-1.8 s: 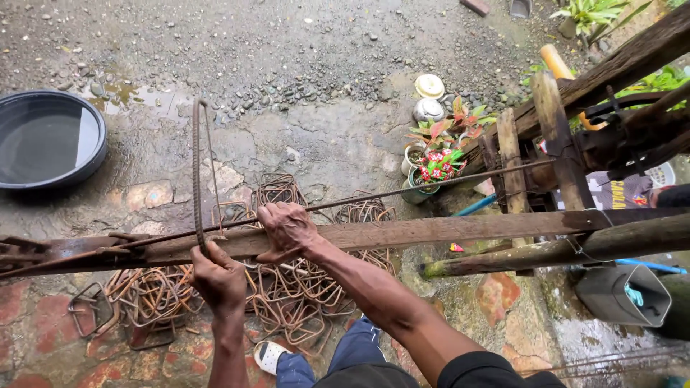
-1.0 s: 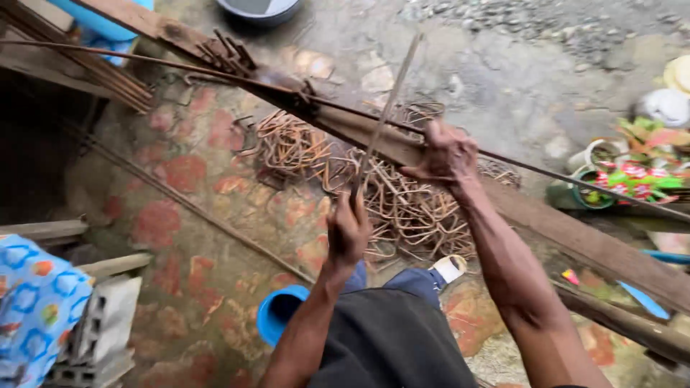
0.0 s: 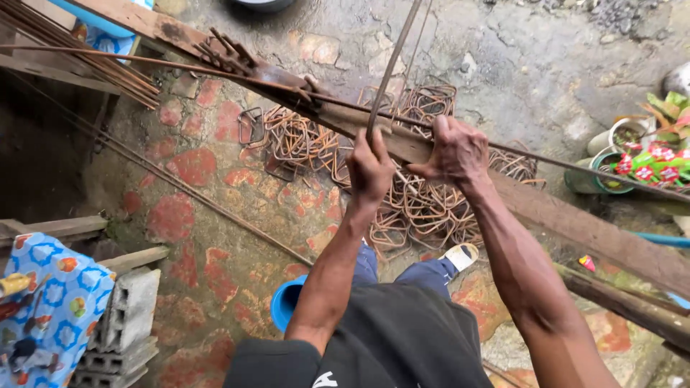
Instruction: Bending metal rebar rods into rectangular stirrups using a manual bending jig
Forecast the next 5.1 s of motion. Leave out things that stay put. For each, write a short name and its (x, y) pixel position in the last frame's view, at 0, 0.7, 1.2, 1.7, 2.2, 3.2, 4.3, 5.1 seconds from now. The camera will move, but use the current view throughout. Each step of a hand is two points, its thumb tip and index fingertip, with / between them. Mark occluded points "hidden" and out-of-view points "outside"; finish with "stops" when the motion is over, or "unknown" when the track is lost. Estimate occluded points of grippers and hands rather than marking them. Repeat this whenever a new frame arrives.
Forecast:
hacksaw with rebar frame: (395, 59) (396, 65) (394, 64) (373, 137) (366, 173) (380, 106) (386, 84) (368, 142)
left hand: (373, 145)/(376, 150) (371, 139)/(374, 143) (375, 145)/(375, 150) (353, 210)/(353, 213) (339, 254)/(340, 253) (361, 179)/(362, 182) (377, 137)/(379, 144) (343, 229)/(345, 228)

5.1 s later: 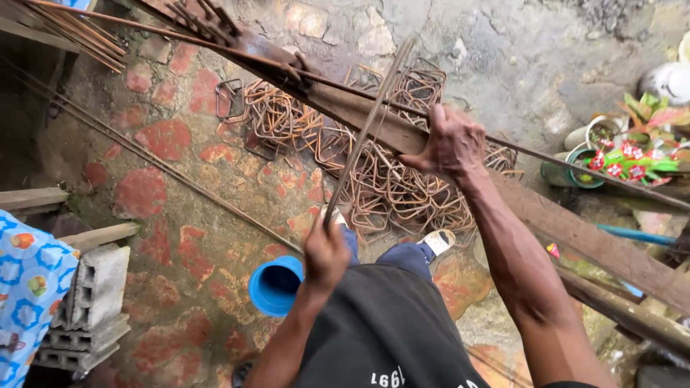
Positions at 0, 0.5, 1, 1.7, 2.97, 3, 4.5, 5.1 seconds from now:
hacksaw with rebar frame: (368, 127) (390, 58) (399, 47) (393, 68) (367, 82) (368, 79) (368, 89) (382, 108)
left hand: (338, 218)/(340, 217) (362, 150)/(366, 155) (377, 121)/(378, 124) (380, 120)/(376, 129) (366, 121)/(367, 124) (366, 120)/(368, 122) (370, 123)/(370, 126) (349, 203)/(348, 195)
right hand: (397, 159)/(434, 129) (394, 161)/(434, 129) (397, 160)/(435, 128) (396, 152)/(436, 127) (396, 166)/(439, 104) (396, 162)/(439, 107) (396, 154)/(435, 124) (400, 160)/(437, 131)

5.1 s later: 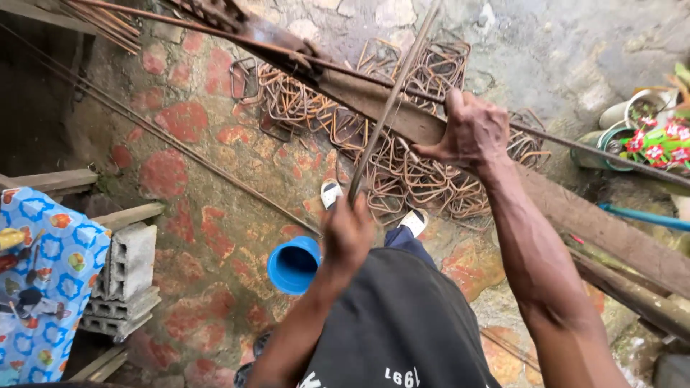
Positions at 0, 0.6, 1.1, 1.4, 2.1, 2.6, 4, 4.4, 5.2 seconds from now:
hacksaw with rebar frame: (395, 95) (378, 132) (374, 143) (398, 55) (416, 57) (419, 58) (411, 83) (398, 113) (431, 13)
long rusty rebar rod: (370, 79) (372, 74) (367, 76) (371, 73) (368, 83) (376, 78) (390, 51) (394, 58) (375, 75)
left hand: (360, 195)/(358, 187) (346, 233)/(344, 229) (348, 242)/(342, 230) (384, 129)/(385, 131) (398, 123)/(395, 124) (396, 147)/(395, 146) (405, 130)/(402, 117) (381, 185)/(379, 183) (407, 98)/(405, 98)
right hand: (414, 149)/(454, 117) (411, 149)/(452, 114) (410, 149)/(452, 117) (412, 148)/(456, 119) (412, 152)/(452, 119) (416, 151)/(457, 116) (433, 119)/(471, 91) (442, 136)/(462, 89) (420, 147)/(464, 109)

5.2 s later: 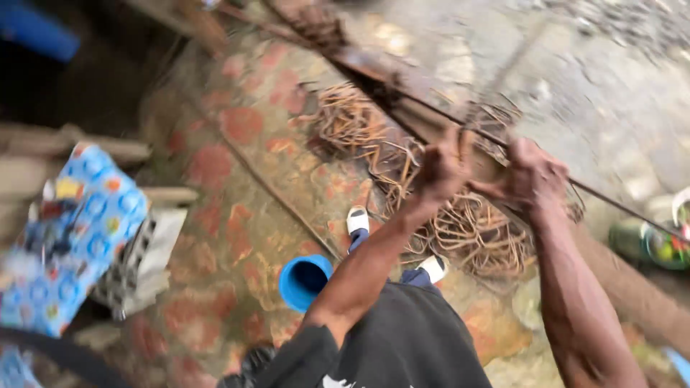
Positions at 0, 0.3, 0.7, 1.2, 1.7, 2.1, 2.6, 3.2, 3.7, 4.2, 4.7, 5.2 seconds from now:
hacksaw with rebar frame: (507, 67) (439, 163) (489, 85) (494, 76) (479, 107) (505, 75) (520, 47) (491, 52) (491, 22) (471, 59) (491, 22) (473, 23)
long rusty rebar rod: (440, 111) (438, 108) (442, 106) (439, 107) (441, 114) (440, 114) (440, 95) (438, 97) (427, 85) (434, 83) (418, 88) (442, 96)
left hand: (469, 135)/(465, 135) (393, 247)/(388, 242) (460, 151)/(455, 149) (469, 141)/(463, 145) (419, 198)/(414, 206) (465, 142)/(462, 144) (482, 129)/(474, 134) (453, 127)/(453, 133) (467, 115)/(472, 108) (452, 114)/(460, 117) (452, 110)/(455, 107) (433, 104)/(438, 120)
right hand: (468, 183)/(518, 157) (463, 182)/(515, 156) (463, 185)/(513, 157) (463, 182)/(514, 157) (462, 181)/(509, 156) (468, 179)/(513, 155) (504, 113)/(533, 129) (497, 113)/(530, 129) (526, 103)/(551, 131) (525, 96)/(550, 114) (556, 141)/(598, 85) unknown

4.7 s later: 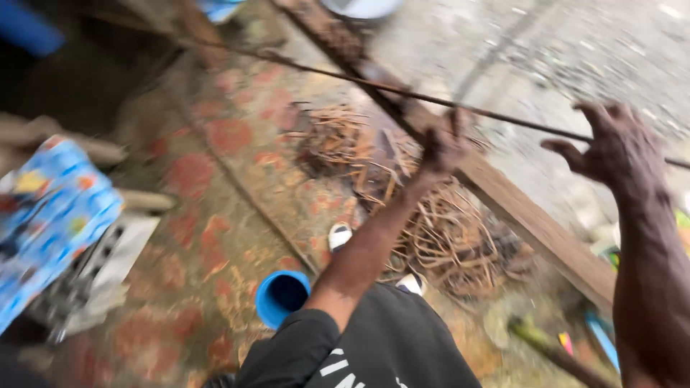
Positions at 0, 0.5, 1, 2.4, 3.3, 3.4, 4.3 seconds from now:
hacksaw with rebar frame: (498, 52) (492, 46) (508, 39) (487, 116) (505, 97) (498, 88) (480, 127)
long rusty rebar rod: (433, 100) (457, 105) (488, 111) (443, 122) (445, 124) (441, 120) (446, 126)
left hand: (462, 119)/(463, 118) (455, 107)/(455, 122) (463, 108)/(462, 119) (439, 185)/(437, 188) (472, 141)/(467, 144) (470, 139)/(465, 143) (441, 192)/(439, 186)

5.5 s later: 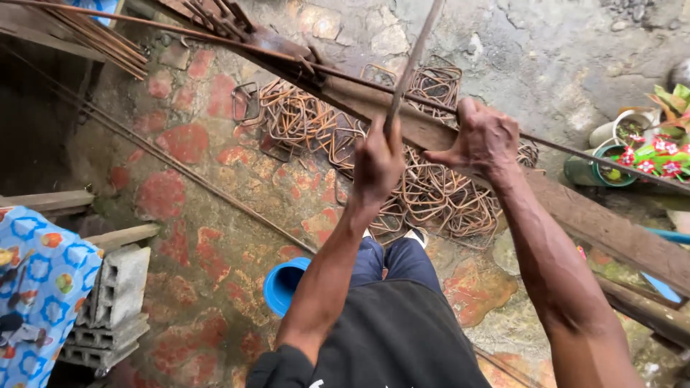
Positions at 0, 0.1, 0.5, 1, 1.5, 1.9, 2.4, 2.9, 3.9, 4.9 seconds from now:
hacksaw with rebar frame: (416, 54) (401, 87) (415, 46) (400, 92) (374, 163) (424, 34) (415, 21) (403, 85) (398, 107) (406, 59)
long rusty rebar rod: (372, 85) (371, 84) (369, 91) (369, 83) (368, 86) (373, 83) (371, 89) (365, 93) (366, 92) (356, 81)
left hand: (394, 131)/(391, 136) (374, 187)/(370, 189) (397, 122)/(396, 133) (371, 193)/(373, 192) (348, 248)/(338, 240) (396, 134)/(394, 141) (389, 116)/(393, 119) (368, 181)/(370, 176) (370, 191)/(371, 189) (378, 158)/(381, 160)
right hand: (419, 161)/(463, 126) (418, 160)/(462, 126) (420, 162)/(463, 127) (419, 160)/(461, 126) (418, 153)/(464, 126) (424, 159)/(464, 125) (421, 162)/(463, 128) (436, 135)/(465, 129) (418, 158)/(459, 128) (413, 157)/(455, 126)

